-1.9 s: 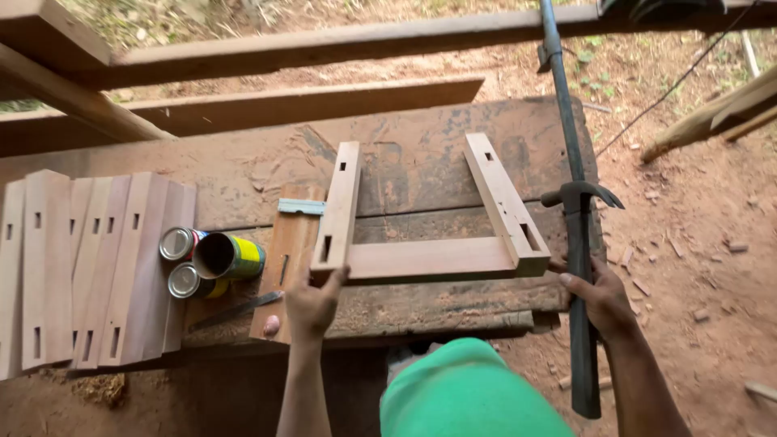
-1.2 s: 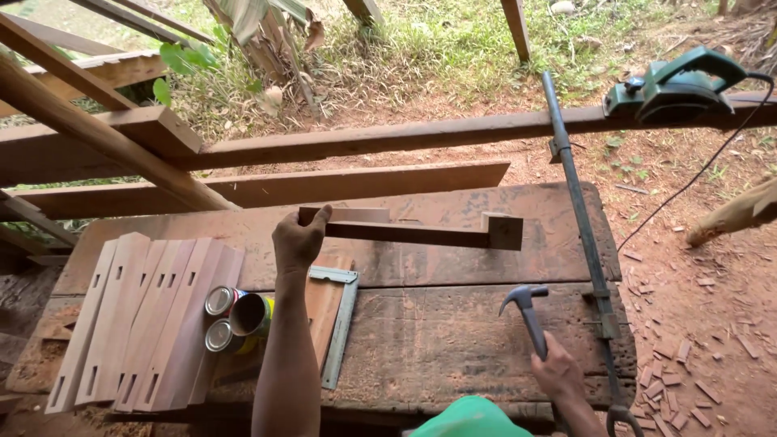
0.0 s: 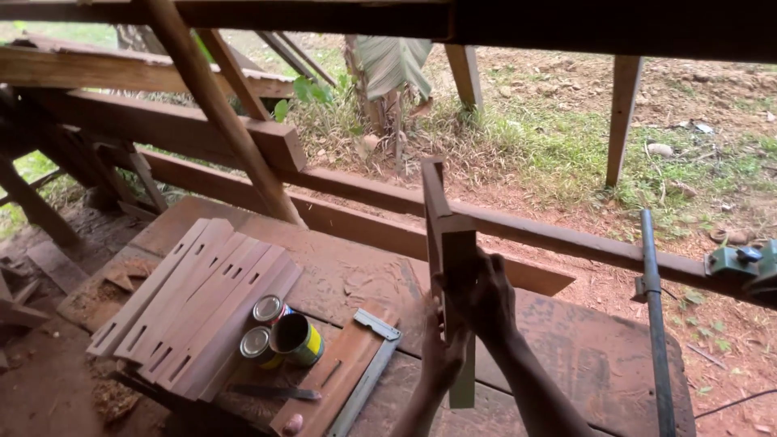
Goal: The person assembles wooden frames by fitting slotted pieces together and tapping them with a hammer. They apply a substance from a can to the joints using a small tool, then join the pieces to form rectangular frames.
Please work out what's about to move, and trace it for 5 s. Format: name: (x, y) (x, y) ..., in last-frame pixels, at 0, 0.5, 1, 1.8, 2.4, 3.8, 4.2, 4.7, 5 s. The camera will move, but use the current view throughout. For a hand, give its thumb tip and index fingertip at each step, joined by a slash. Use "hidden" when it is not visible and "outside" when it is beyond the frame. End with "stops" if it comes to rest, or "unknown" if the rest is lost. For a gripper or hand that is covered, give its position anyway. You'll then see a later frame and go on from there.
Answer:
U-shaped wooden frame: (449, 249) (451, 244) (454, 242) (455, 243) (461, 269) (477, 322) (473, 318) (472, 313) (474, 319)
left hand: (465, 329)/(441, 301) (483, 308)/(458, 287) (483, 308)/(461, 286) (483, 311)/(461, 290) (496, 382)/(475, 349) outside/(478, 392) stops
right hand: (442, 283)/(474, 243) (448, 261)/(480, 234) (445, 257)/(482, 234) (445, 261)/(482, 236) (464, 352)/(495, 318) outside outside outside outside

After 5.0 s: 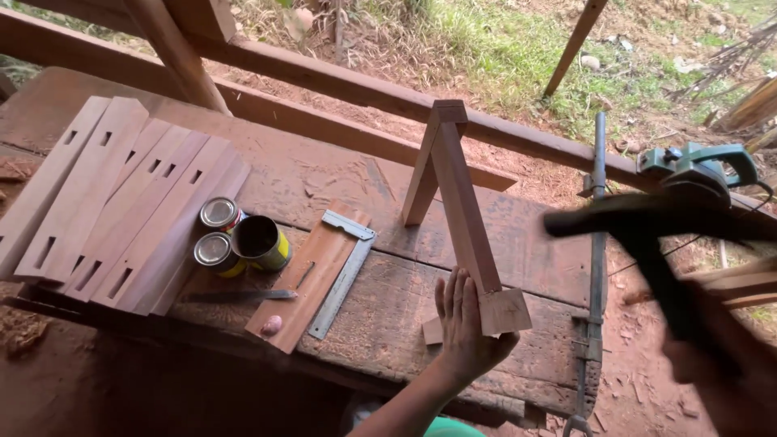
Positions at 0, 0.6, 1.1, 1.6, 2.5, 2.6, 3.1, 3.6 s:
U-shaped wooden frame: (464, 212) (464, 205) (467, 205) (464, 206) (463, 201) (461, 199) stops
black claw hammer: (670, 291) (665, 296) (543, 345) (562, 281) (523, 147) (525, 144) (690, 258) (603, 301)
left hand: (515, 314)/(473, 281) (519, 311)/(476, 277) (530, 319)/(501, 288) (525, 322)/(502, 280) (530, 313)/(511, 278) (526, 311)/(509, 275) (509, 356)/(495, 238) (510, 340)/(488, 231)
right hand: (678, 344)/(666, 304) (668, 353)/(688, 283) (545, 380)/(553, 347) (568, 302)/(571, 282) (518, 157)/(511, 117) (524, 155)/(515, 117) (682, 305)/(673, 298) (639, 357)/(632, 299)

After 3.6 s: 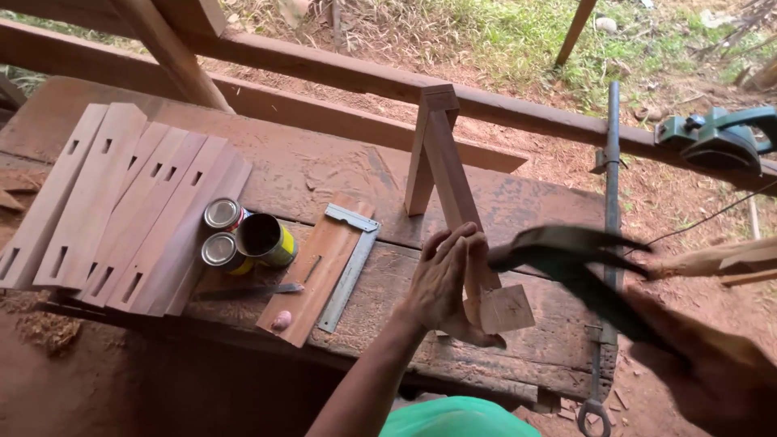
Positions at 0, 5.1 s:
U-shaped wooden frame: (453, 194) (394, 218)
black claw hammer: (607, 297) (521, 321)
left hand: (505, 342)/(477, 232) (431, 339)/(411, 297)
right hand: (644, 358)/(636, 297) (475, 328)/(490, 302)

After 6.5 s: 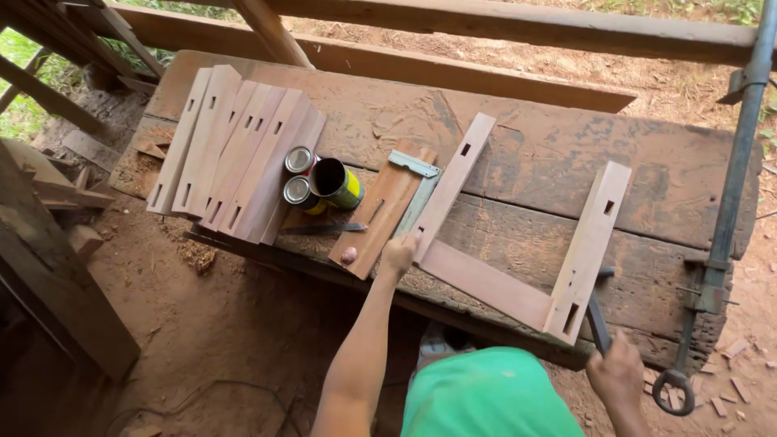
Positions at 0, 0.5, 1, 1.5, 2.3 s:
U-shaped wooden frame: (488, 285) (522, 301) (541, 311) (543, 307) (531, 314)
black claw hammer: (597, 322) (650, 422) (519, 324) (507, 316) (569, 428)
left hand: (416, 237)/(414, 247) (467, 272)/(448, 266) (468, 256)/(466, 257) (468, 255)/(468, 254) (451, 261)/(452, 261)
right hand: (600, 354)/(622, 333) outside (516, 342)/(519, 342) (504, 329)/(511, 335) outside

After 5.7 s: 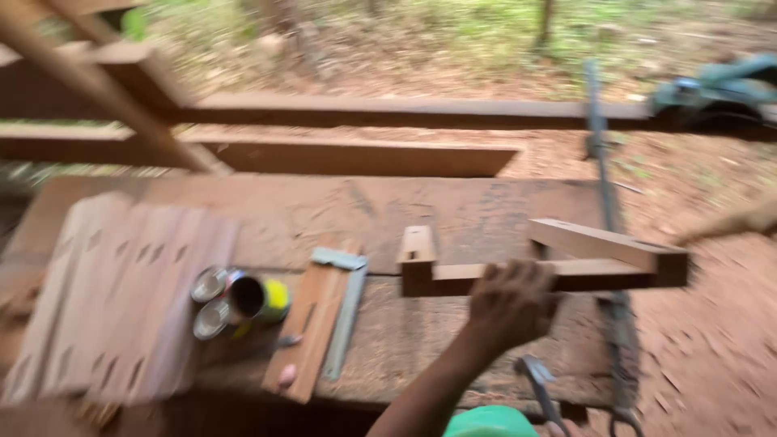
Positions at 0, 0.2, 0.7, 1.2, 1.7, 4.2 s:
U-shaped wooden frame: (540, 274) (538, 288) (529, 292) (532, 292) (528, 292) outside
black claw hammer: hidden (536, 411) (549, 407) (543, 403) (540, 396) outside
left hand: (562, 288)/(542, 275) (566, 299)/(544, 280) (540, 307)/(530, 285) (549, 307)/(536, 288) (547, 305)/(532, 287) outside

